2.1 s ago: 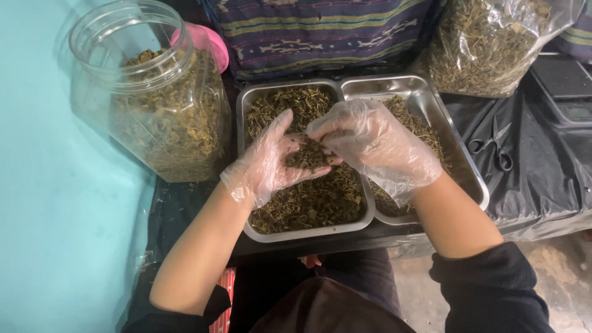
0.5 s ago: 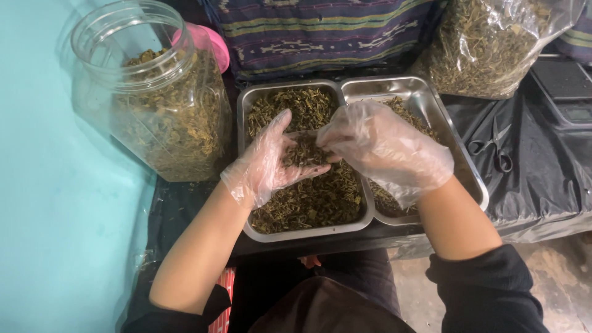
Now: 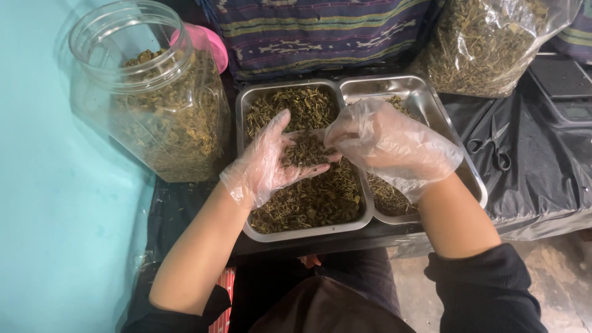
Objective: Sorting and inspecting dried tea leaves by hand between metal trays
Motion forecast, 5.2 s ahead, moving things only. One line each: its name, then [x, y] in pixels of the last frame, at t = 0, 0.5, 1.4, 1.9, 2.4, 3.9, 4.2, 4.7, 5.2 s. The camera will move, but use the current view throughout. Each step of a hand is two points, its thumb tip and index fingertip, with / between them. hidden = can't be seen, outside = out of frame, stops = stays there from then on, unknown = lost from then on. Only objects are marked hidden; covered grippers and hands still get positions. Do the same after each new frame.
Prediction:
left hand: [293, 106]/[318, 132] [290, 111]/[309, 136] [218, 32]/[218, 80] outside [138, 13]/outside [301, 108]/[305, 110] [295, 111]/[293, 106] [295, 126]/[292, 127] [293, 131]/[300, 125]
right hand: [330, 139]/[323, 140] [318, 145]/[304, 141] [303, 170]/[308, 177] [305, 169]/[314, 178] [308, 172]/[310, 176] [294, 212]/[273, 197] [298, 182]/[291, 178] [326, 141]/[318, 136] [318, 150]/[300, 135]

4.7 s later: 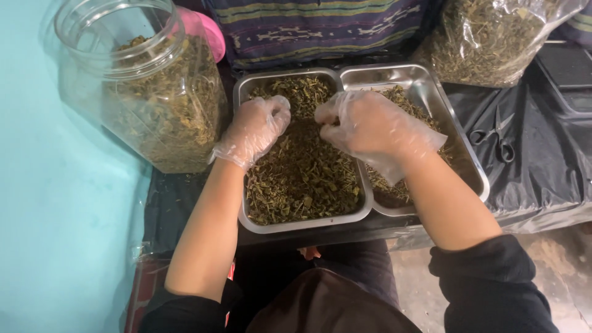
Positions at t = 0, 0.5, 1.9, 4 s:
handful of dried tea leaves: hidden hidden [304, 126] [288, 145]
left hand: [294, 113]/[290, 114] [291, 118]/[299, 113] [324, 149]/[312, 109] [286, 80]/[303, 101]
right hand: [325, 128]/[316, 123] [316, 137]/[298, 122] [326, 120]/[316, 120] [311, 132]/[305, 125]

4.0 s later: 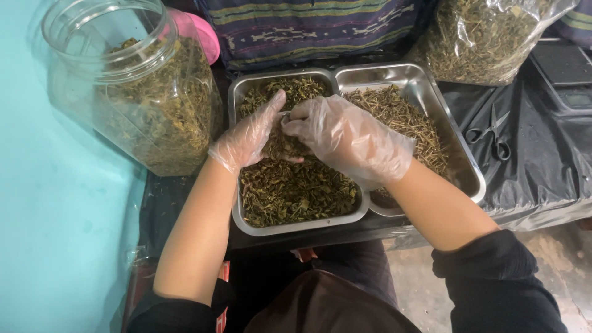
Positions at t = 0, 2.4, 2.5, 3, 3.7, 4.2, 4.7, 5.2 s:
left hand: [279, 79]/[297, 101] [274, 90]/[300, 110] [271, 84]/[294, 108] [278, 82]/[314, 120] [278, 87]/[298, 122] [277, 86]/[313, 124] [278, 87]/[309, 126] [302, 100]/[312, 121]
right hand: [305, 131]/[299, 124] [307, 130]/[287, 129] [299, 131]/[288, 133] [298, 131]/[304, 141] [323, 119]/[325, 122] [300, 128]/[303, 135] [322, 123]/[315, 111] [329, 119]/[320, 124]

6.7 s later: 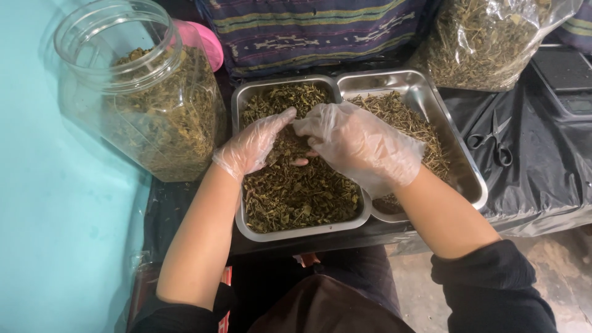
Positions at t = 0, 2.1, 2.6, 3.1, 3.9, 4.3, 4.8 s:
left hand: [256, 119]/[290, 111] [289, 102]/[307, 124] [261, 166]/[295, 133] [278, 106]/[281, 116] [297, 91]/[296, 109] [288, 98]/[313, 127] [288, 93]/[298, 118]
right hand: [312, 137]/[306, 132] [346, 120]/[335, 125] [313, 153]/[298, 131] [312, 136]/[314, 139] [319, 123]/[312, 120] [340, 126]/[339, 129] [320, 121]/[314, 131]

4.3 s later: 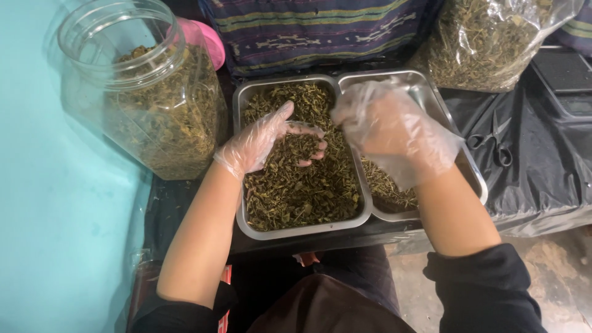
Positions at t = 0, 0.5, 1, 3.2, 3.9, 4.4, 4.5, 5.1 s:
left hand: [292, 98]/[316, 127] [292, 94]/[301, 119] [281, 89]/[291, 112] [266, 169]/[286, 131] [254, 119]/[300, 128] [283, 127]/[316, 128] [271, 172]/[309, 130] [288, 96]/[325, 125]
right hand: [343, 127]/[342, 130] [324, 122]/[317, 132] [311, 151]/[310, 146] [304, 134]/[286, 129] [304, 127]/[299, 130] [320, 128]/[338, 145] [307, 151]/[313, 161] [329, 113]/[320, 117]

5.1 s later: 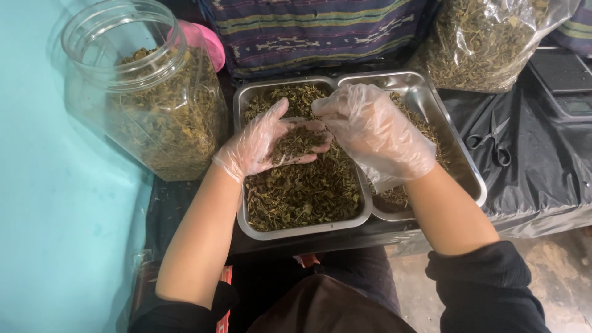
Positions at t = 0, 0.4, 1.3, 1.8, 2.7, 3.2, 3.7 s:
handful of dried tea leaves: [296, 142] [286, 148] [284, 133] [285, 134] [286, 143] [287, 145] [281, 149]
left hand: [284, 97]/[321, 125] [270, 102]/[294, 123] [285, 98]/[309, 110] [292, 114]/[308, 112] [275, 100]/[294, 121] [275, 98]/[287, 117] [285, 94]/[303, 116]
right hand: [325, 113]/[316, 117] [298, 146]/[301, 140] [332, 131]/[337, 137] [352, 129]/[357, 127] [303, 146]/[299, 135] [310, 147]/[301, 144] [291, 145]/[288, 141]

